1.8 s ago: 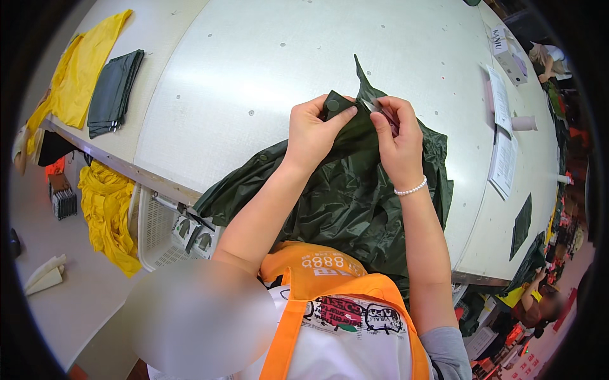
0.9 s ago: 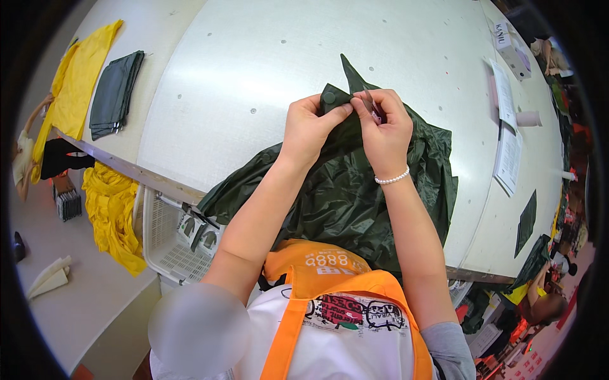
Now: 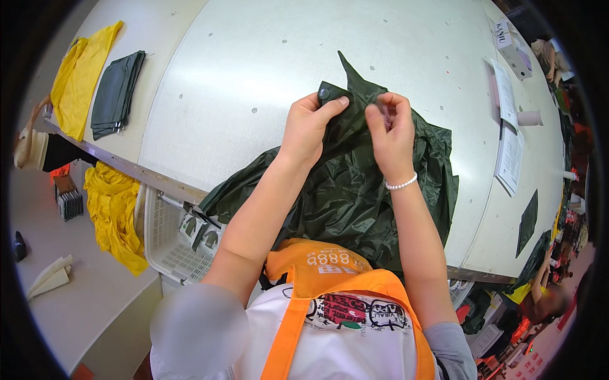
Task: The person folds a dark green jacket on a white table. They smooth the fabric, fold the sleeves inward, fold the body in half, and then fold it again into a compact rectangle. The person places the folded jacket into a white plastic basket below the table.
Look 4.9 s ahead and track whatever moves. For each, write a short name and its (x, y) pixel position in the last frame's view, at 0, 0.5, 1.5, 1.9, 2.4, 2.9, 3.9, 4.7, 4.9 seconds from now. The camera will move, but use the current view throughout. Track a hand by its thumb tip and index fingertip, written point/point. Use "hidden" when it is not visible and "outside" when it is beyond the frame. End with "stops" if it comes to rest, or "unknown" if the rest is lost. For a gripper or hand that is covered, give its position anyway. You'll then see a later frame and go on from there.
small thread snips: (384, 113) (365, 106) (403, 94) (376, 107) (396, 99) (381, 109) (408, 108) (374, 111) (375, 111)
left hand: (344, 100)/(345, 98) (341, 100)/(344, 99) (352, 108)/(353, 105) (351, 112)/(353, 104) (350, 109)/(352, 109) (354, 112)/(354, 108) (347, 105)/(349, 104) stops
right hand: (370, 105)/(377, 104) (353, 109)/(368, 99) (377, 96)/(373, 99) (370, 108)/(375, 100) (372, 106)/(372, 109) (366, 107)/(370, 107) (379, 110)/(375, 113) (357, 115)/(367, 105) (357, 113)/(369, 103)

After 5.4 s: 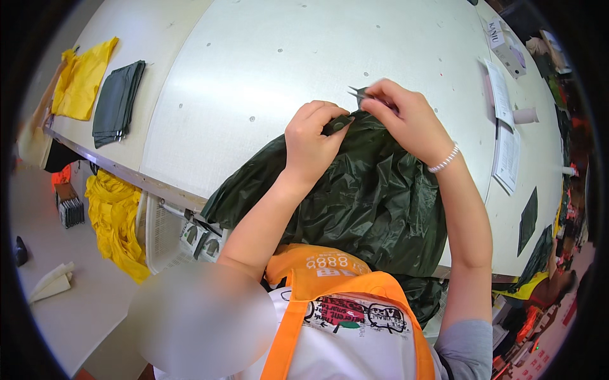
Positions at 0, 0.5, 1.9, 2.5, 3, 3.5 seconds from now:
dark green jacket: (352, 195) (352, 202) (361, 197) (388, 182) (399, 180) (354, 182)
small thread snips: (368, 97) (383, 135) (418, 115) (454, 167) (489, 188) (490, 204)
left hand: (346, 121)/(343, 114) (346, 132)/(347, 123) (342, 127)/(341, 120) (426, 148)/(436, 124) (408, 121)/(402, 112) (399, 178)/(378, 158)
right hand: (364, 107)/(370, 100) (373, 141)/(381, 131) (407, 127)/(410, 119) (441, 165)/(448, 158) (484, 190)/(487, 189) (412, 203)/(413, 200)

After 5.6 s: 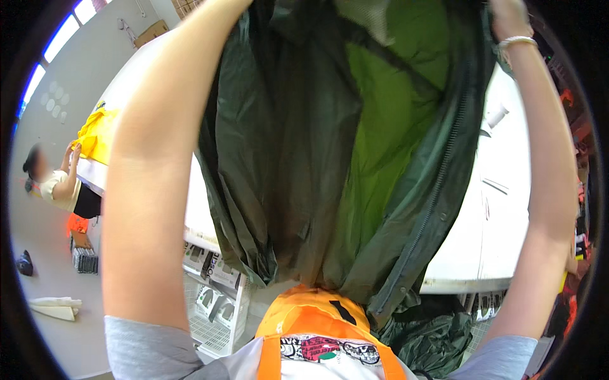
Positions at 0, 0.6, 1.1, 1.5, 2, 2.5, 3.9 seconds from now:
dark green jacket: (343, 142) (316, 174) (349, 173) (343, 183) (329, 189) (314, 186) (319, 190)
left hand: outside (289, 265)/(274, 238) (310, 224)/(297, 196) (247, 190)/(240, 172) (335, 240)/(328, 209) (297, 220)/(302, 221) (308, 267)/(308, 264)
right hand: outside (346, 260)/(353, 236) (396, 221)/(408, 200) (441, 263)/(455, 261) (336, 287)/(343, 265) (319, 254)/(323, 242) (322, 252)/(327, 256)

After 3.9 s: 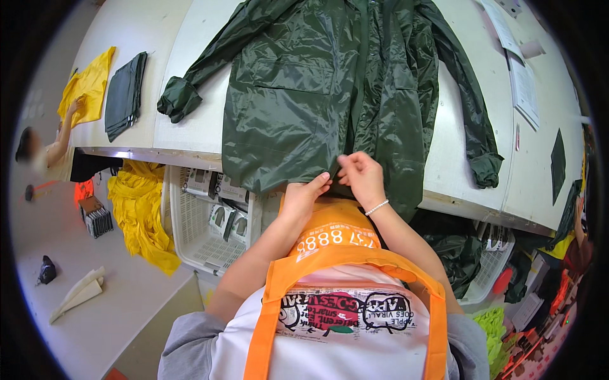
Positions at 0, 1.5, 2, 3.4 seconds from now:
dark green jacket: (333, 81) (342, 79) (345, 81) (340, 91)
left hand: (326, 175)/(325, 170) (363, 154)/(361, 157) (362, 156)/(360, 158) (352, 161)/(355, 164)
right hand: (342, 156)/(348, 160) (381, 163)/(389, 164) (364, 170)/(368, 172) (360, 170)/(358, 173)

